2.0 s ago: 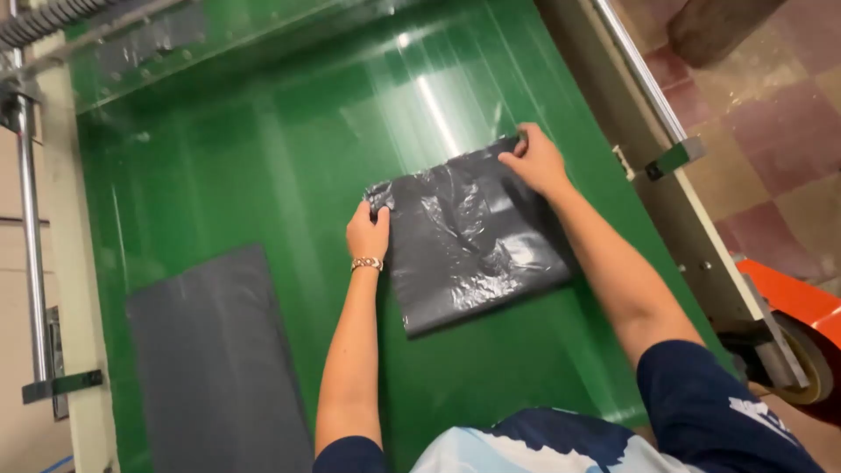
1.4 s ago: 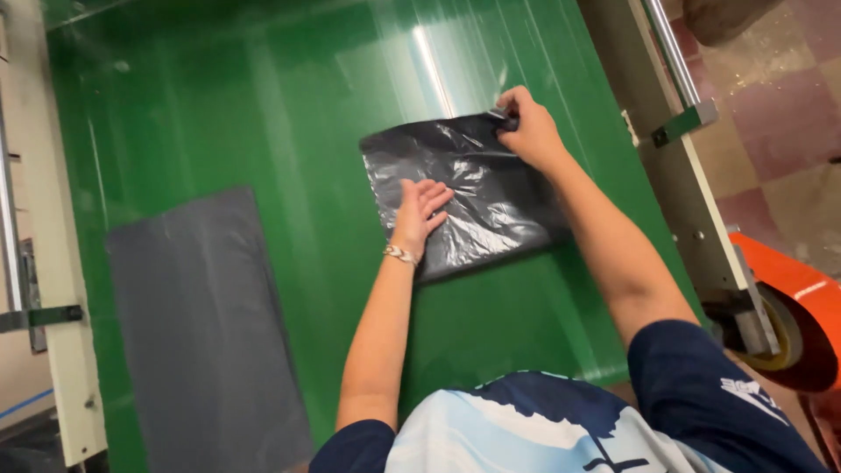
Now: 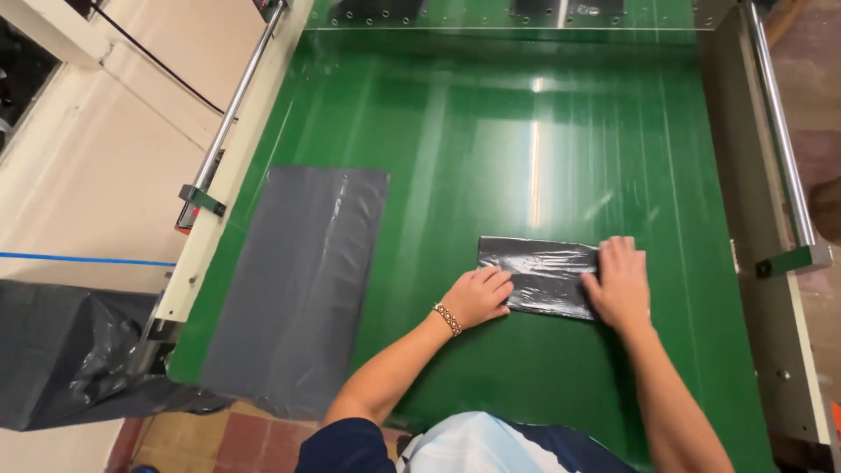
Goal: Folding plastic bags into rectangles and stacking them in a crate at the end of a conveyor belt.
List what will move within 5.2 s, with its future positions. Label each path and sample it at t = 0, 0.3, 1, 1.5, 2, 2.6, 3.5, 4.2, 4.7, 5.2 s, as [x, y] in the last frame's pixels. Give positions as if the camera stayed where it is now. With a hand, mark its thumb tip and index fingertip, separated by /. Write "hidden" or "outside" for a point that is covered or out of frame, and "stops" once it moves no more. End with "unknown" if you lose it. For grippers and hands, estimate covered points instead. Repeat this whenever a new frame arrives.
dark gray plastic bag: [549, 277] [564, 290] [577, 314] stops
dark gray plastic bag: [300, 286] [300, 286] [300, 286] [300, 286] [313, 285] [305, 251] [354, 237] [350, 230] [333, 258] [321, 253]
left hand: [515, 310]/[512, 283] [529, 328]/[527, 327] [550, 296]/[531, 295] [454, 331]/[437, 320] [214, 378]/[207, 387] [170, 279]/[200, 278] [278, 196]/[280, 190] [309, 211]/[316, 201] [257, 219]/[264, 221] [264, 284]/[262, 272]
right hand: [582, 273]/[602, 240] [526, 337]/[523, 303] [600, 342]/[595, 337] [518, 390]/[515, 374] [338, 426]/[290, 412] [335, 320]/[337, 318] [376, 191]/[396, 168] [362, 181]/[367, 170] [352, 287]/[341, 277] [337, 287]/[332, 278]

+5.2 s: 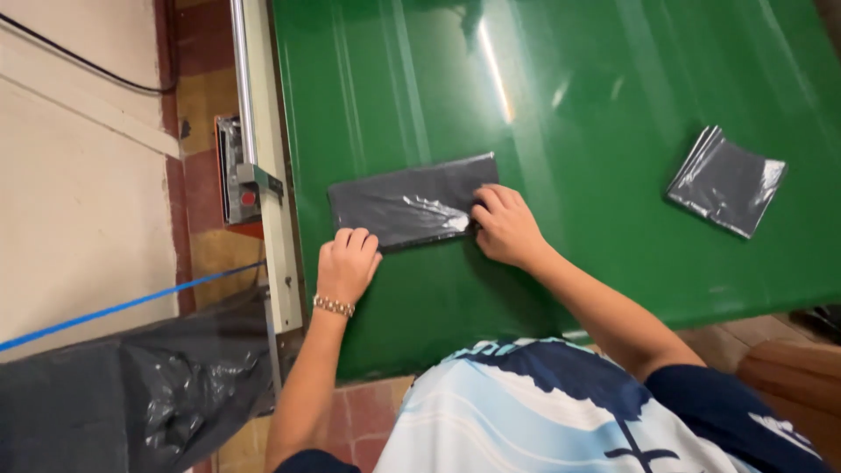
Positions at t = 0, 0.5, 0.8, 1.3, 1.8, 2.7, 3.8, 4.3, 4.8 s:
dark gray plastic bag: [414, 202] [447, 233] [454, 227] [461, 218] [676, 195] [765, 154] [834, 302] [796, 445] outside
left hand: [378, 255]/[373, 242] [444, 293]/[435, 295] [410, 202]/[427, 224] [438, 210]/[427, 208] [669, 186]/[662, 164] [754, 170]/[756, 136] outside [813, 426]/[828, 370] outside
right hand: [482, 227]/[479, 219] [439, 299]/[435, 291] [482, 253]/[475, 256] [477, 239]/[473, 230] [705, 212]/[748, 187] [748, 187]/[769, 154] outside outside/[838, 463] outside

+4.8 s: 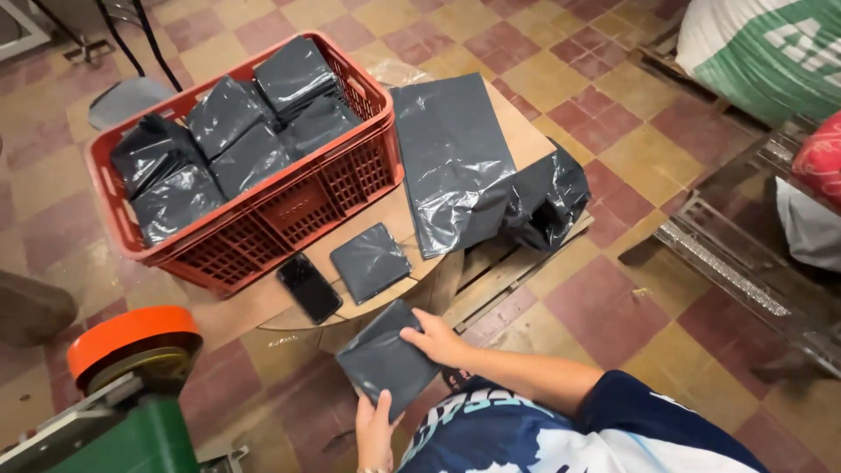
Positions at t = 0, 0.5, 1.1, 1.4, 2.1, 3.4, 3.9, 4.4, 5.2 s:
dark gray plastic bag: [390, 357] [415, 303] [373, 267] [377, 258] [371, 264] [371, 264] [371, 264] [371, 264] hidden
left hand: [383, 392]/[372, 377] [405, 331]/[404, 330] [362, 317]/[364, 321] [410, 405]/[412, 407] outside outside outside outside outside
right hand: [401, 328]/[401, 323] [427, 280]/[425, 273] [382, 249]/[388, 232] [389, 246]/[397, 231] [309, 465]/[302, 443] outside outside outside outside

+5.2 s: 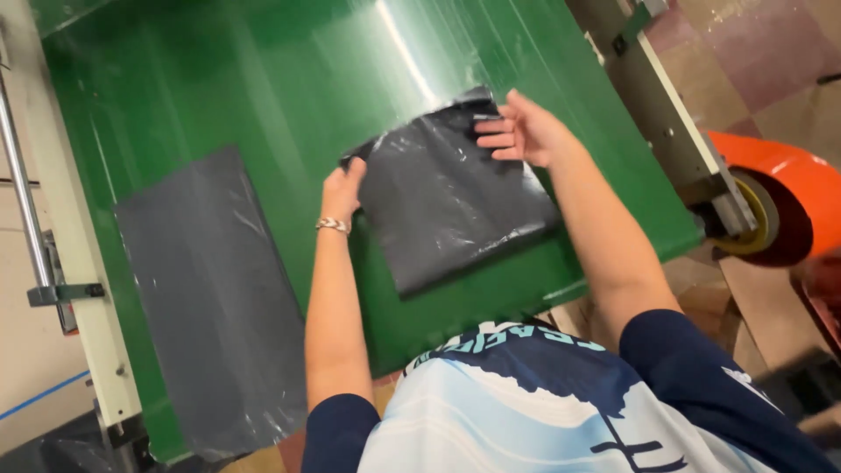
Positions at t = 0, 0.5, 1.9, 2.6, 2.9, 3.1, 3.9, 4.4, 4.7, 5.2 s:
dark gray plastic bag: [453, 194] [456, 192] [468, 222] [479, 232] [493, 218] [496, 213] [478, 232] stops
dark gray plastic bag: [213, 305] [213, 305] [213, 305] [213, 305] [213, 305] [213, 305] [213, 312] [208, 275] [243, 235] [247, 235]
left hand: [359, 160]/[360, 178] [364, 169]/[353, 161] [473, 235]/[450, 199] [465, 297]/[454, 296] [446, 201]/[450, 213] [462, 208]/[449, 216] [206, 380]/[210, 379] [98, 317]/[161, 332] [133, 254]/[145, 255] [145, 243]/[106, 236]
right hand: [511, 91]/[478, 115] [477, 118]/[483, 77] [424, 229]/[424, 192] [459, 301]/[452, 289] [521, 233]/[512, 232] [531, 228]/[517, 229] [290, 418]/[266, 422] [224, 312]/[223, 309] [207, 174]/[219, 174] [227, 166]/[224, 143]

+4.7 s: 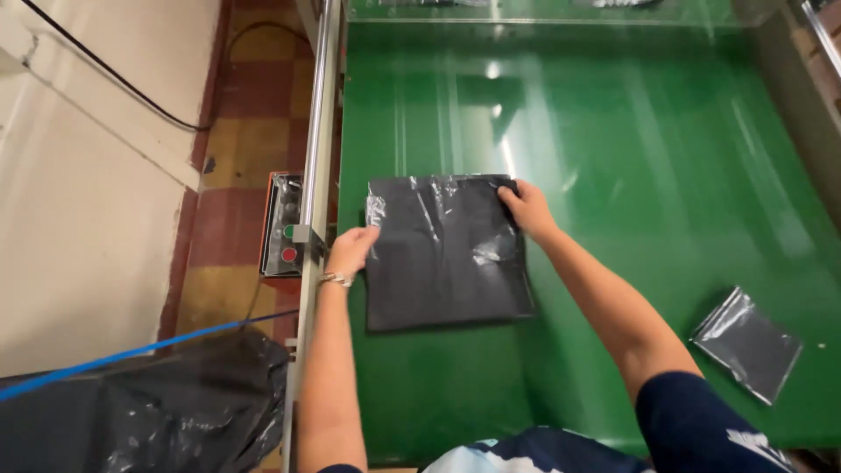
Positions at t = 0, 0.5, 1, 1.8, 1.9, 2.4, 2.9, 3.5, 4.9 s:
dark gray plastic bag: [447, 251] [448, 247] [449, 263] [450, 274] [456, 284] [481, 311] [516, 322] [773, 324] outside
left hand: [378, 229]/[373, 234] [389, 224]/[368, 203] [352, 215]/[402, 225] [401, 309]/[392, 314] [414, 335]/[404, 337] [437, 273]/[439, 294] [498, 307]/[495, 303] [739, 310]/[735, 292] outside
right hand: [499, 189]/[501, 194] [490, 188]/[498, 168] [503, 225]/[501, 213] [479, 324]/[463, 296] [451, 344]/[434, 314] [497, 342]/[486, 338] [526, 338]/[521, 335] [798, 348]/[830, 332] outside

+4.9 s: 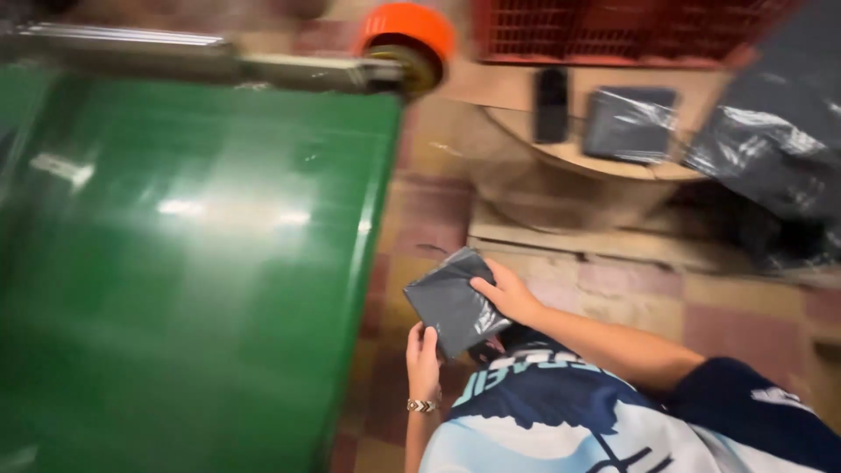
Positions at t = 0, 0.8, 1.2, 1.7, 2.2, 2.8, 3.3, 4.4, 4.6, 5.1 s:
dark gray plastic bag: [457, 301] [625, 114] [614, 124] [614, 124] [614, 124] [614, 124] hidden hidden hidden hidden
left hand: [430, 330]/[429, 321] [590, 120]/[582, 117] [611, 118]/[593, 97] [630, 135]/[604, 110] [618, 159]/[595, 134] outside outside outside/[238, 471] outside outside
right hand: [473, 279]/[471, 266] [682, 84]/[674, 87] [643, 90]/[645, 71] [611, 102]/[603, 80] [626, 78]/[630, 52] [484, 325]/[483, 324] [424, 382]/[418, 381] [282, 333]/[280, 331] [274, 340]/[273, 338] [282, 352]/[280, 347]

